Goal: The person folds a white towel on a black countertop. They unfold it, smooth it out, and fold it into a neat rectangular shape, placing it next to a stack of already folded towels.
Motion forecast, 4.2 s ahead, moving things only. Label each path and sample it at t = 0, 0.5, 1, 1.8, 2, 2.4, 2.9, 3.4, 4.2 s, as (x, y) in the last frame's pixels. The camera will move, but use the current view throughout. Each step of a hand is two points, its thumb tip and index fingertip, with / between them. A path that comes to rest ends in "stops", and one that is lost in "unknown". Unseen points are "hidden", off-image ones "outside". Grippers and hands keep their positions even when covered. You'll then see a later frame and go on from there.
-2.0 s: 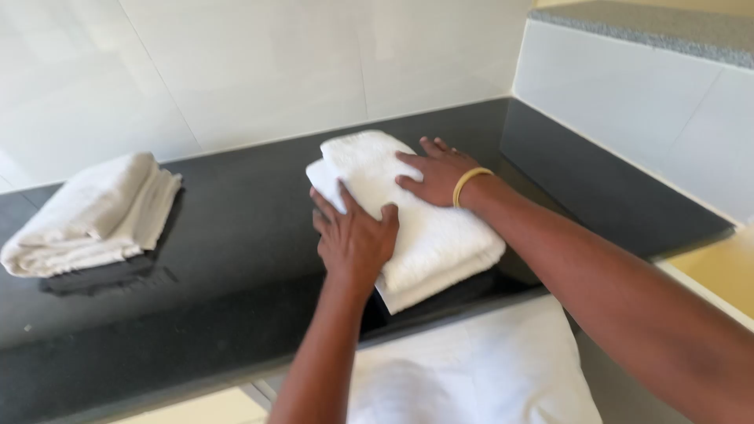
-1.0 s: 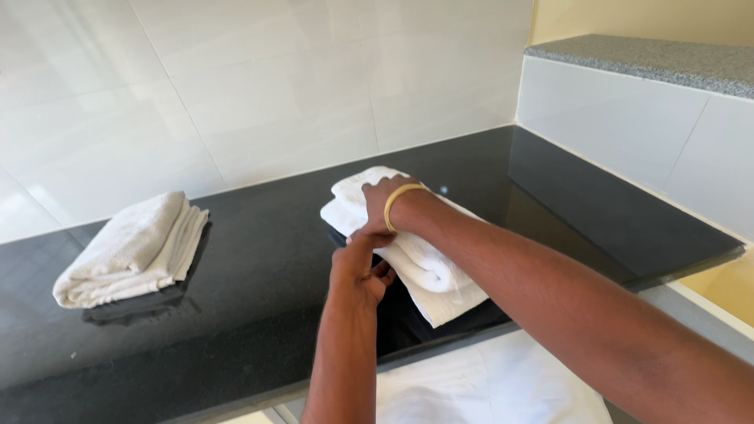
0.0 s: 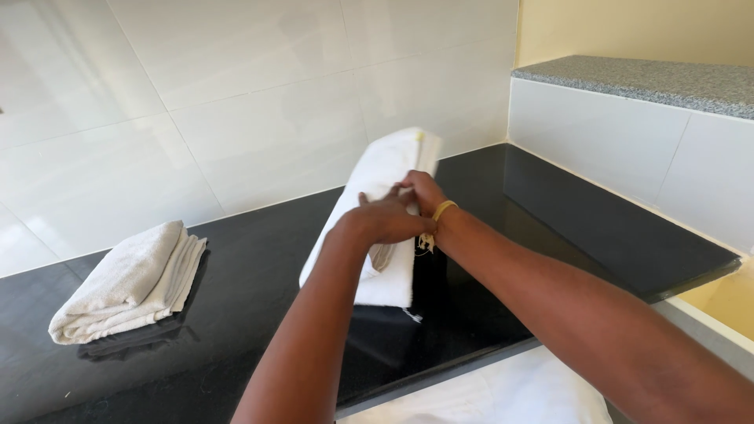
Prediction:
bright white folded towel: (375, 214) (416, 229) (419, 240) (426, 237) (426, 237) (427, 237) (426, 238) (430, 236) (428, 226)
left hand: (436, 229)/(410, 192) (412, 273)/(405, 223) (394, 215)/(364, 183) (394, 236)/(345, 219) (398, 238)/(348, 217) (399, 235)/(350, 216) (397, 234)/(349, 218) (411, 254)/(376, 226) (429, 265)/(414, 228)
right hand: (404, 180)/(397, 183) (462, 193)/(504, 194) (393, 207)/(385, 193) (415, 213)/(420, 191) (417, 212)/(427, 189) (428, 208)/(443, 183) (435, 208)/(449, 183) (438, 210)/(449, 185) (445, 207)/(453, 182)

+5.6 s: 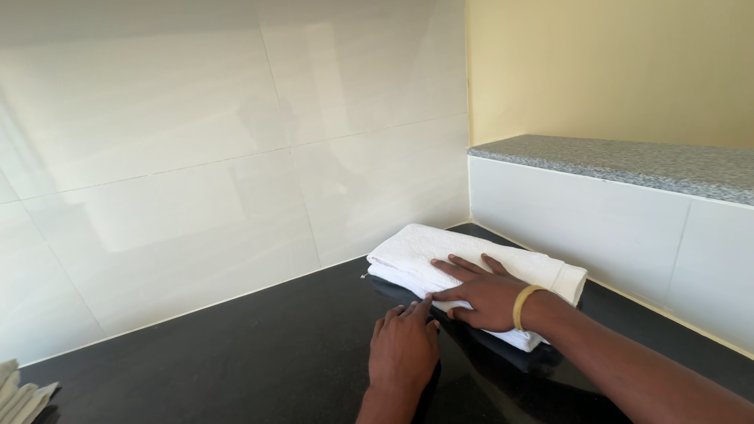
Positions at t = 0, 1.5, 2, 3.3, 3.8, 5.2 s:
bright white folded towel: (477, 273) (533, 268) (515, 274) stops
off-white towel: (18, 398) (18, 398) (18, 398) outside outside (341, 359)
left hand: (433, 324)/(426, 300) (390, 364)/(381, 338) outside outside outside (441, 395)/(385, 355)
right hand: (455, 317)/(429, 301) (463, 292)/(453, 278) (343, 335)/(352, 309) outside outside/(144, 381) (387, 317)/(391, 331)

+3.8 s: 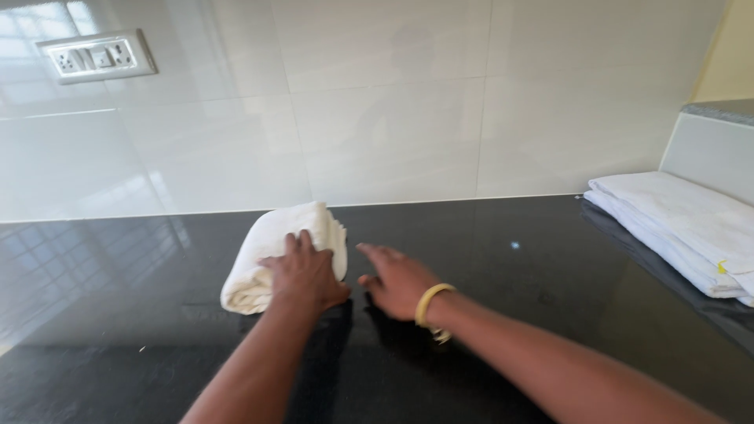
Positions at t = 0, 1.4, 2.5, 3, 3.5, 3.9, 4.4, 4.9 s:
off-white towel: (285, 258) (525, 276) (547, 274) (526, 274) (476, 273) (465, 279) (466, 278) (510, 273)
left hand: (346, 295)/(320, 264) (630, 335)/(563, 286) (549, 242)/(551, 244) (483, 220)/(471, 219) (385, 266)/(352, 236) (370, 281)/(362, 240) (374, 280)/(364, 245) (429, 265)/(405, 242)
right hand: (363, 282)/(362, 245) (563, 255)/(561, 271) (543, 284)/(543, 235) (521, 280)/(528, 238) (516, 270)/(519, 224) (506, 272)/(552, 282) (513, 273)/(535, 232) (566, 264)/(548, 224)

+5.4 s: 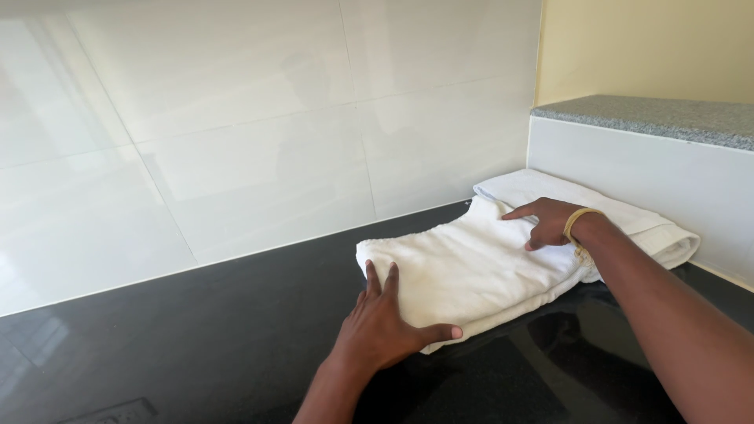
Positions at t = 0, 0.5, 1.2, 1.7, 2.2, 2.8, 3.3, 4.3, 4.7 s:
off-white towel: (469, 273) (470, 264) (461, 280) (464, 276) (451, 275) (443, 276) (423, 275) (333, 300) (336, 309)
left hand: (460, 335)/(384, 266) (444, 332)/(410, 273) (566, 295)/(526, 256) (489, 237)/(491, 194) (485, 229)/(461, 215) (468, 217)/(448, 213) (377, 223)/(372, 200) (122, 318)/(125, 295) (136, 369)/(140, 354)
right hand: (530, 254)/(502, 224) (538, 261)/(518, 222) (524, 230)/(530, 216) (535, 224)/(524, 225) (479, 220)/(473, 205) (472, 217)/(459, 202) (451, 248)/(450, 230) (445, 253)/(442, 235) (444, 248)/(441, 230)

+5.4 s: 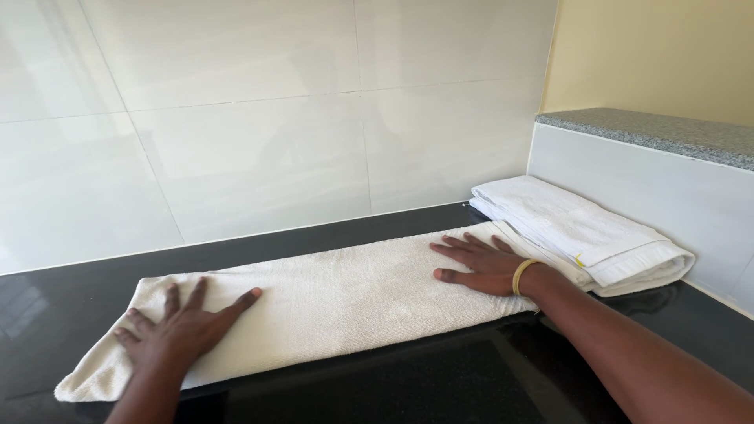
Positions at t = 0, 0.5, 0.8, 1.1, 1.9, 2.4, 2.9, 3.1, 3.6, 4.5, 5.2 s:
off-white towel: (336, 304) (343, 302) (353, 299) (374, 306) (381, 300) (382, 301) (367, 299) (344, 293) (337, 271) (334, 258) (330, 259)
left hand: (256, 294)/(202, 277) (311, 294)/(256, 295) (332, 307)/(275, 294) (326, 308)/(283, 281) (335, 272)/(291, 258) (304, 263)/(254, 250) (252, 274)/(207, 272) (229, 299)/(178, 313) (252, 330)/(229, 286) (214, 247)/(192, 244) (210, 253)/(195, 264)
right hand: (438, 278)/(433, 245) (454, 264)/(456, 238) (462, 269)/(470, 247) (472, 276)/(490, 270) (431, 306)/(414, 272) (433, 307)/(416, 272) (435, 302)/(414, 269) (436, 279)/(445, 244) (427, 255)/(436, 229) (443, 215)/(440, 203) (440, 214)/(444, 204)

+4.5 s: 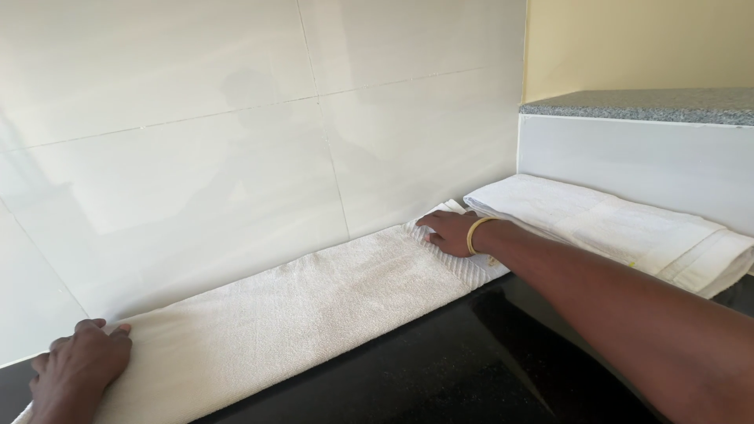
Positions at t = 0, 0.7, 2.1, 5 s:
off-white towel: (295, 316) (290, 320) (282, 315) outside
left hand: (123, 330)/(89, 330) (113, 342)/(89, 363) (31, 359)/(23, 393) outside
right hand: (426, 239)/(418, 224) (421, 239)/(424, 224) (443, 293)/(429, 255) (611, 182)/(605, 174)

